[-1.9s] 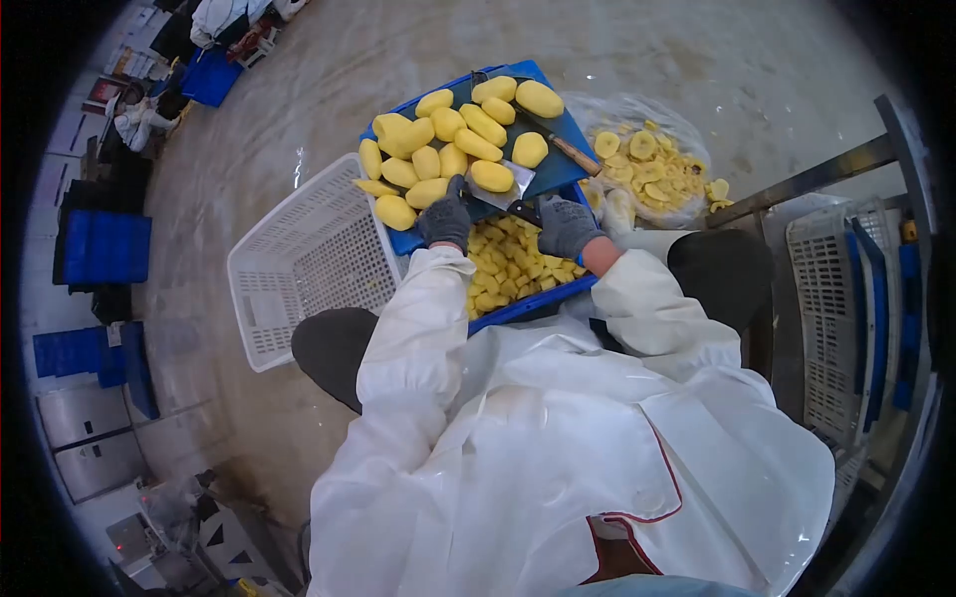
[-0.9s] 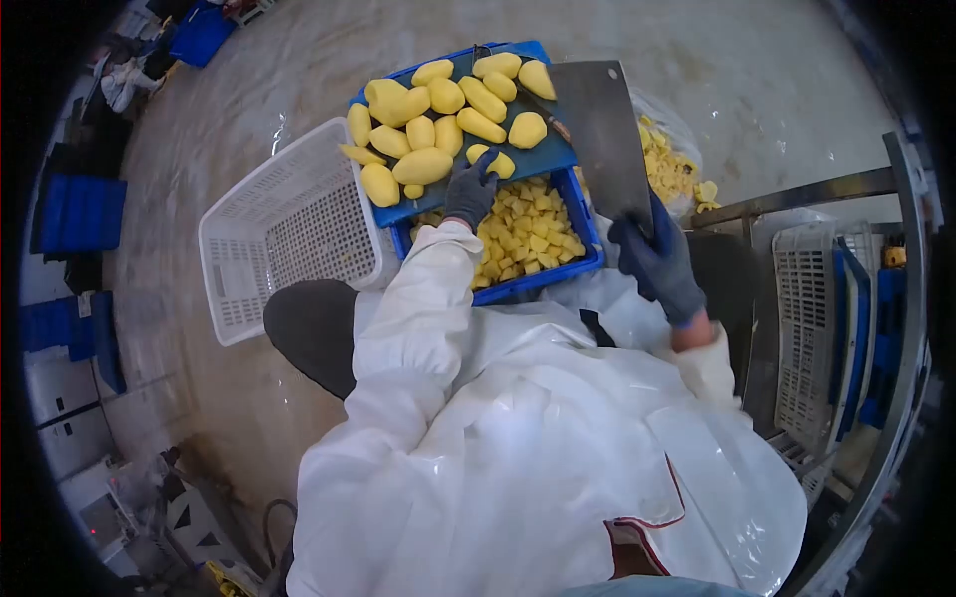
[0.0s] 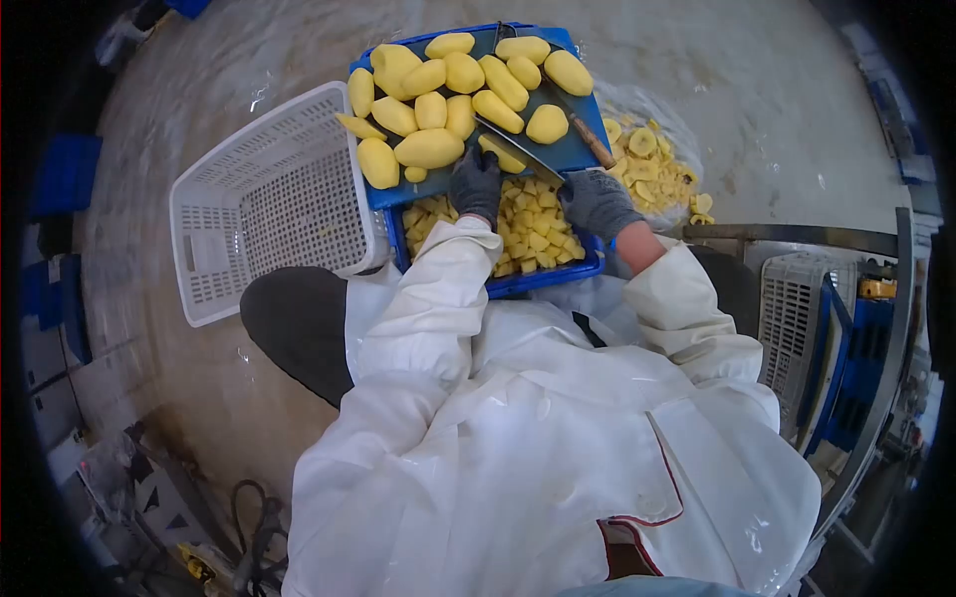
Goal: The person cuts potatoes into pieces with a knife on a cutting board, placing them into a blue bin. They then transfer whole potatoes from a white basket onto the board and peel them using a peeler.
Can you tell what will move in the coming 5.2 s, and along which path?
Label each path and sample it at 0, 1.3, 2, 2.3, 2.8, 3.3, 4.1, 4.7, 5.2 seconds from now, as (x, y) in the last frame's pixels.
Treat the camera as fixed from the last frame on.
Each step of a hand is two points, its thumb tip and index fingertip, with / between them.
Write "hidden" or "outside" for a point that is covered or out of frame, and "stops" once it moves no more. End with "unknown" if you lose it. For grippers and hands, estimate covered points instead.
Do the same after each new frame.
steel cleaver with black handle: (526, 154) (529, 166) (545, 157) (549, 153) (589, 172) (562, 179) (553, 170) (542, 166) (539, 168)
oval peeled potato: (502, 154) (521, 155) (518, 153) (522, 154) (532, 154) (520, 154) (518, 153) (517, 153) (510, 152)
left hand: (493, 154)/(478, 146) (506, 171)/(530, 155) (504, 167)/(532, 147) (508, 170)/(528, 145) (518, 174)/(535, 145) (522, 172)/(510, 138) (518, 167)/(503, 143) (518, 169)/(501, 143) (511, 171)/(492, 145)
right hand: (563, 191)/(566, 187) (578, 182)/(572, 177) (590, 183)/(581, 164) (594, 183)/(590, 169) (613, 223)/(617, 222) (584, 225)/(589, 221) (577, 219)/(583, 216) (568, 217)/(574, 217) (566, 218)/(573, 217)

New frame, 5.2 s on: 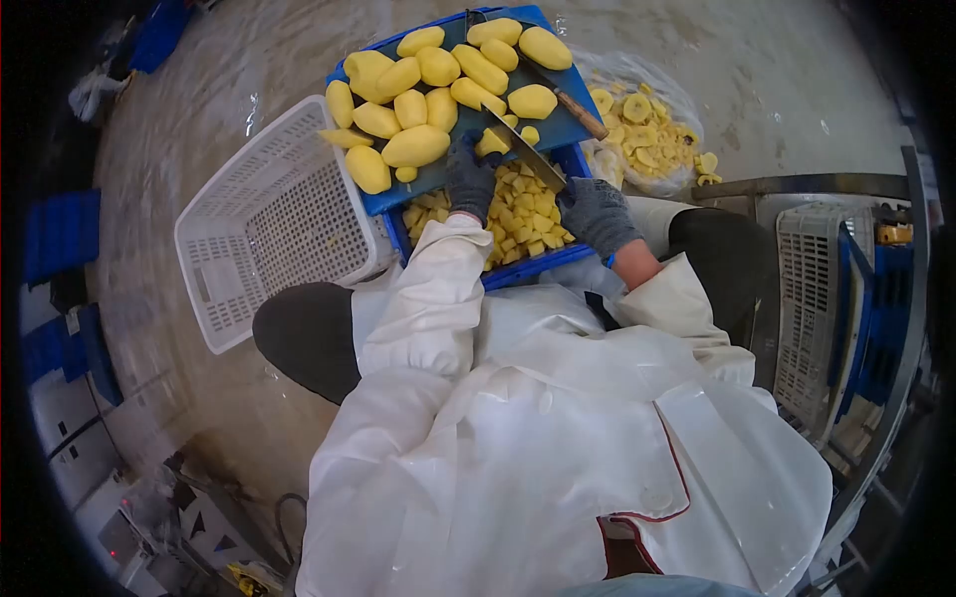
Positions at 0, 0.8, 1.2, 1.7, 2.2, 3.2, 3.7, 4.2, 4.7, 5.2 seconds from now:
steel cleaver with black handle: (526, 149) (518, 155) (516, 177) (583, 197) (578, 199) (577, 104) (437, 63) (399, 105) stops
long curved peeled potato: (478, 96) (478, 96) (478, 96) (478, 96) (478, 96) (458, 145) (446, 177) (397, 167) (403, 166) (423, 161)
metal loop-handled peeler: (474, 18) (474, 18) (474, 18) (474, 18) (474, 18) (474, 18) (474, 18) (474, 18) (476, 17) outside
left hand: (500, 156)/(477, 133) (488, 157)/(473, 139) (481, 162)/(471, 144) (531, 177)/(525, 154) (539, 199)/(540, 175) (492, 107)/(500, 93) (452, 190)/(436, 161) (383, 168)/(383, 147) (384, 159)/(381, 131) (406, 167)/(403, 140)
right hand: (561, 196)/(569, 194) (554, 200)/(563, 199) (571, 216)/(572, 201) (653, 202)/(639, 183) (637, 196)/(625, 183) (617, 164)/(617, 134) (500, 102)/(476, 80) (491, 43)/(486, 32) (521, 18)/(518, 13) outside

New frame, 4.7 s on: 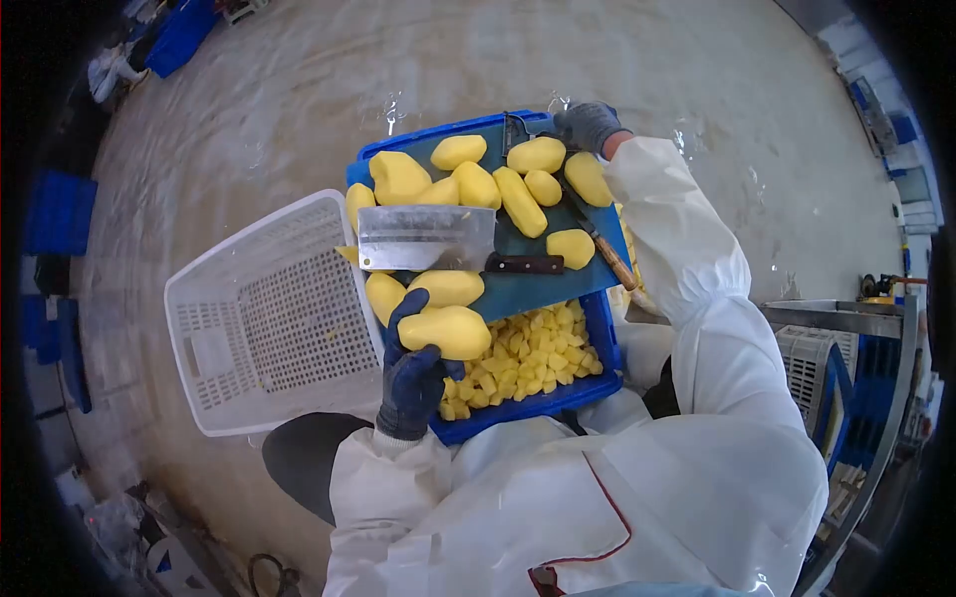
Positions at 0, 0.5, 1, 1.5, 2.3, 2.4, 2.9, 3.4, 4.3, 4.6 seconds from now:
long curved peeled potato: (444, 333) (464, 329) (553, 313) (660, 347) (679, 353) (678, 347) (678, 364) (674, 374) (664, 358) (673, 369)
metal loop-handled peeler: (523, 130) (533, 102) (716, 279) (727, 370) (755, 309) (751, 343) (735, 344) (744, 315) (743, 328) (744, 325)
left hand: (435, 347)/(425, 296) (457, 357)/(449, 310) (573, 353)/(569, 297) (692, 383)/(685, 332) (702, 395)/(704, 349) (701, 389)/(701, 344) (706, 393)/(708, 355) (697, 394)/(716, 366) (692, 392)/(694, 350) (696, 402)/(708, 369)
right hand: (569, 137)/(565, 128) (566, 110)/(566, 102) (754, 256)/(748, 232) (734, 373)/(740, 343) (758, 298)/(748, 297) (768, 325)/(756, 319) (753, 328)/(743, 326) (751, 305)/(740, 301) (758, 329)/(752, 314) (752, 320)/(747, 306)

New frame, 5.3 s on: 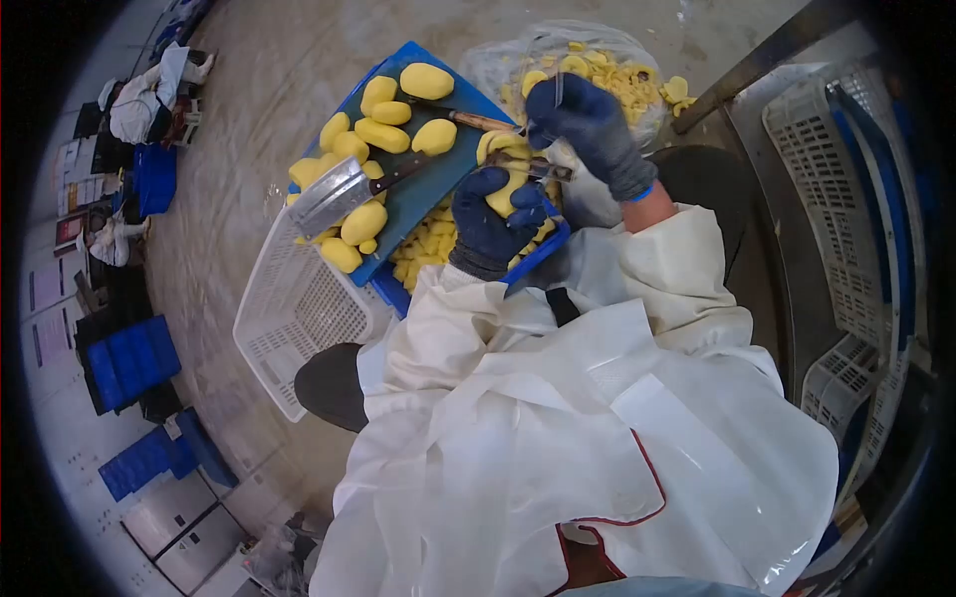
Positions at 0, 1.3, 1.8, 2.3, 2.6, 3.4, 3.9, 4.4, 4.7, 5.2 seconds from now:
long curved peeled potato: (505, 170) (502, 187) (492, 190) (500, 146) (500, 165) (486, 193) (493, 201) (500, 208) (497, 198) (510, 195)
metal loop-handled peeler: (541, 131) (583, 96) (603, 89) (517, 119) (532, 112) (570, 90) (584, 84) (512, 141) (562, 87) (514, 146)
left hand: (493, 173)/(523, 150) (495, 213)/(525, 150) (453, 159)/(511, 154) (514, 163)/(491, 127) (522, 185)/(502, 152) (457, 214)/(520, 184) (461, 224)/(521, 184) (481, 217)/(519, 173) (481, 200)/(512, 163) (536, 220)/(523, 175)
right hand: (556, 91)/(548, 86) (581, 77)/(579, 75) (584, 72)/(587, 74) (520, 152)/(527, 133) (542, 119)/(546, 103) (575, 77)/(575, 79) (587, 69)/(585, 65) (526, 120)/(526, 107) (568, 92)/(566, 75) (528, 125)/(524, 112)

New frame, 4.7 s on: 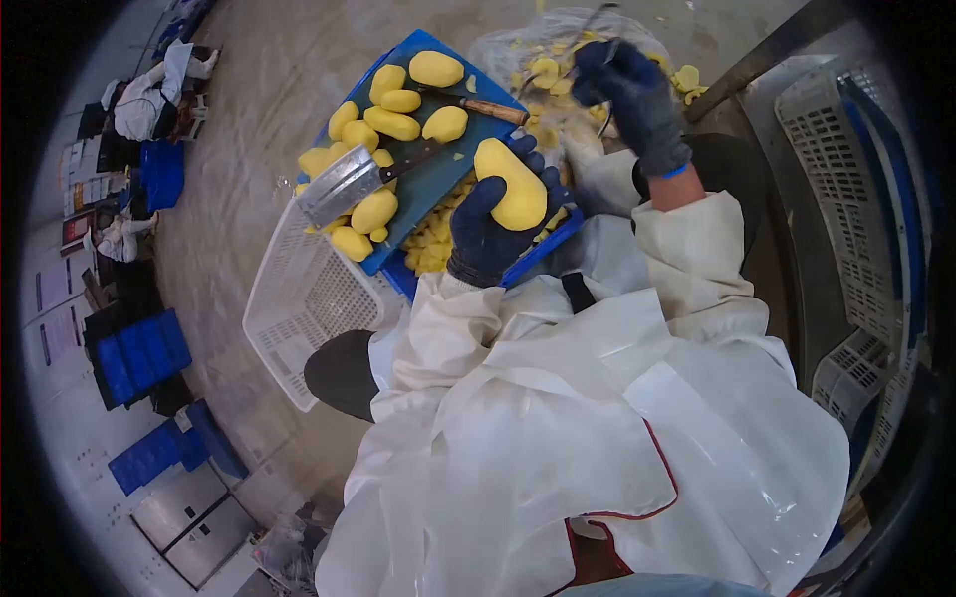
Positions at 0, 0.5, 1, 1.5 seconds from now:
long curved peeled potato: (511, 184) (523, 180) (503, 196) (445, 237)
metal loop-handled peeler: (575, 72) (527, 131) (599, 75) (446, 13)
left hand: (495, 184)/(525, 149) (550, 206)/(536, 160) (508, 224)/(523, 159) (445, 243)/(453, 202)
right hand: (581, 77)/(578, 60) (541, 110)/(537, 97) (582, 64)/(588, 65) (444, 8)/(444, 6)

